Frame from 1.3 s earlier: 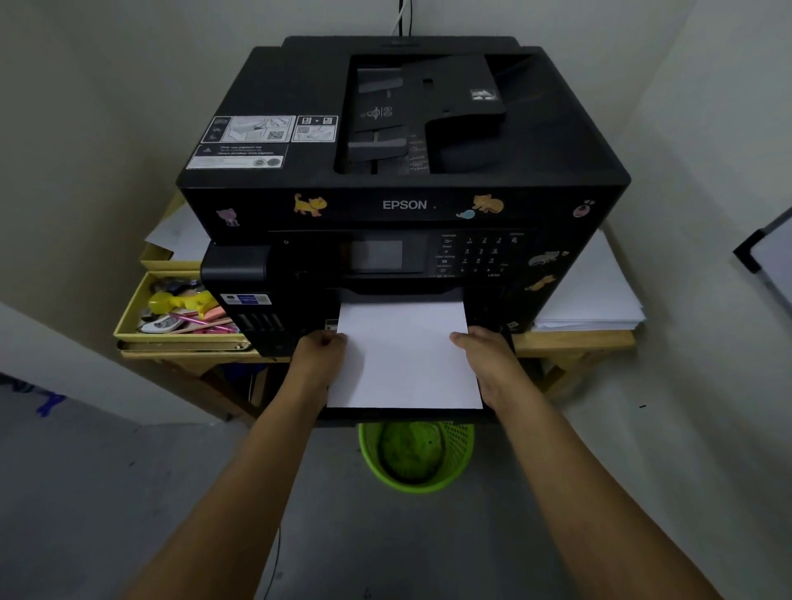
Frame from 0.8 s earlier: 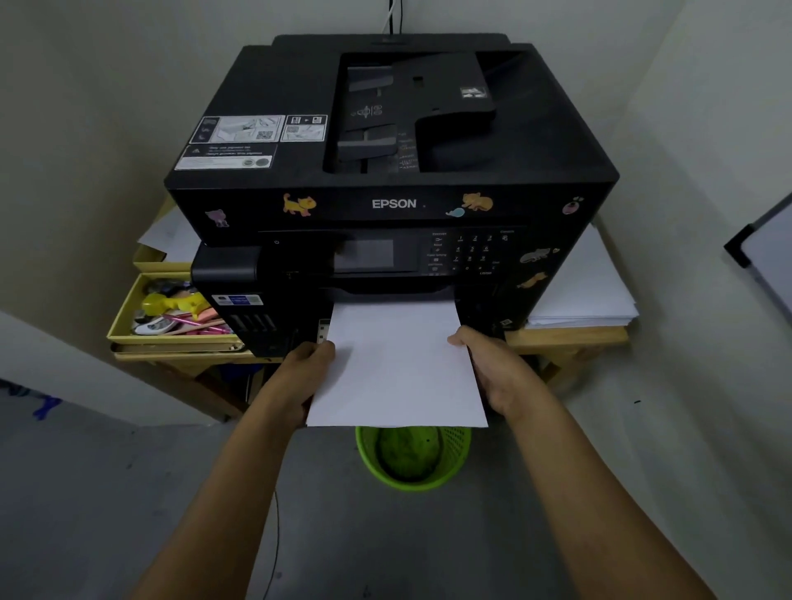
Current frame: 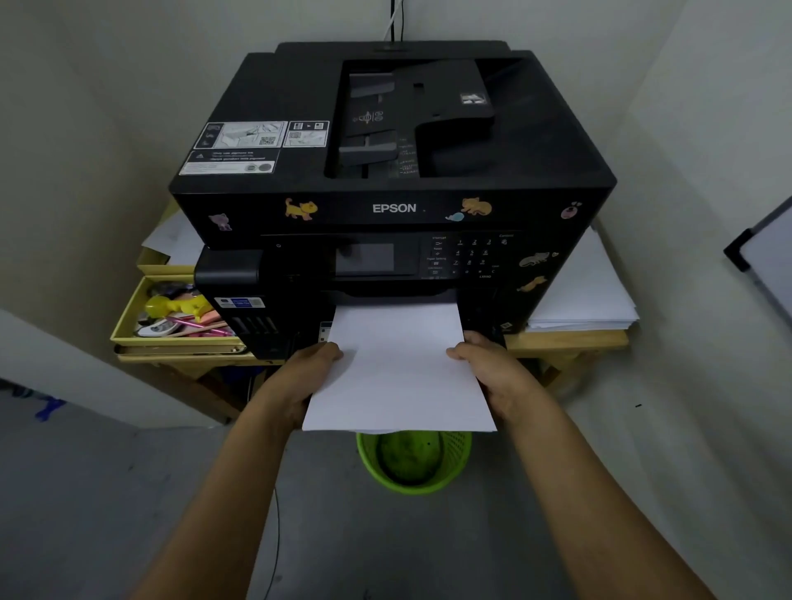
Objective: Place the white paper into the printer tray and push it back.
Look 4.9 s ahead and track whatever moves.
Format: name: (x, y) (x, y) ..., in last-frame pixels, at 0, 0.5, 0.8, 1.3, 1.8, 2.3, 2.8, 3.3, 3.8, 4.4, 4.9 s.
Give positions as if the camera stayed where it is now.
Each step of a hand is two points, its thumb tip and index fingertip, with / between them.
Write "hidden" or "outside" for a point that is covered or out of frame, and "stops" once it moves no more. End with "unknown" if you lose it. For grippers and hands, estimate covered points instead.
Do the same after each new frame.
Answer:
white paper sheets: (398, 360) (398, 345) (396, 346) (399, 342) (396, 336) (395, 332) (396, 333) (395, 333) (397, 333) (395, 316) (395, 316)
black printer paper tray: (396, 404) (396, 404) (396, 404) (396, 404) (396, 404) (396, 404) (396, 404) (396, 404) (396, 404) (397, 393) (395, 348)
left hand: (340, 353)/(344, 366) (343, 325)/(343, 326) (343, 326)/(346, 321) (336, 354)/(340, 346) (334, 343)/(336, 331) (335, 353)/(337, 322) (337, 348)/(334, 324) (346, 344)/(325, 320) (341, 352)/(328, 321) (332, 423)/(314, 377) (333, 374)/(322, 348)
right hand: (451, 354)/(443, 343) (446, 324)/(446, 317) (446, 341)/(446, 346) (451, 341)/(447, 340) (448, 352)/(449, 329) (447, 346)/(450, 320) (449, 350)/(451, 330) (454, 352)/(460, 324) (455, 358)/(463, 322) (465, 416)/(493, 366) (457, 369)/(494, 329)

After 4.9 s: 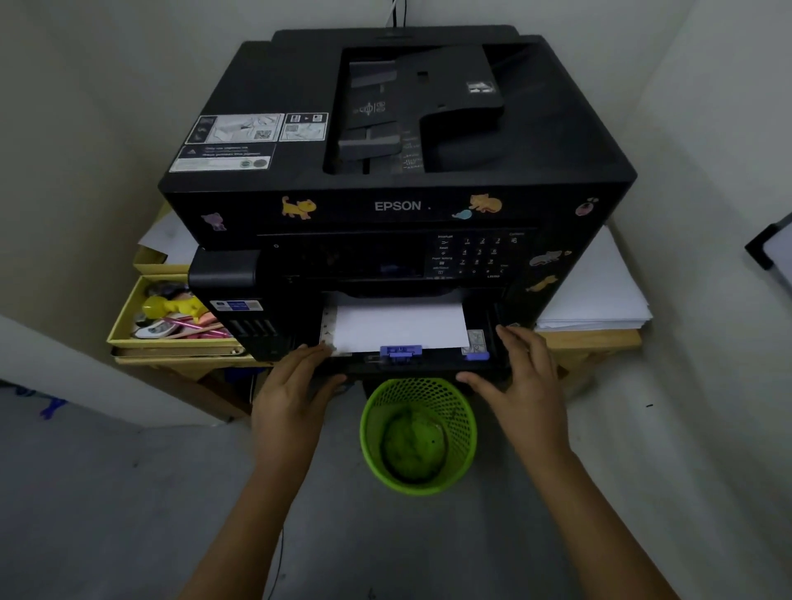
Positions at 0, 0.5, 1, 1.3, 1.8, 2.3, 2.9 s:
black printer paper tray: (400, 355) (400, 317) stops
left hand: (335, 379)/(323, 352) (340, 334)/(337, 317) (339, 327)/(330, 297) (338, 316)/(327, 288) (340, 313)/(327, 292) (336, 309)/(331, 290) (352, 349)/(331, 289)
right hand: (463, 374)/(503, 331) (455, 328)/(501, 292) (455, 323)/(484, 283) (456, 314)/(484, 287) (459, 308)/(486, 289) (475, 305)/(484, 284) (477, 337)/(485, 285)

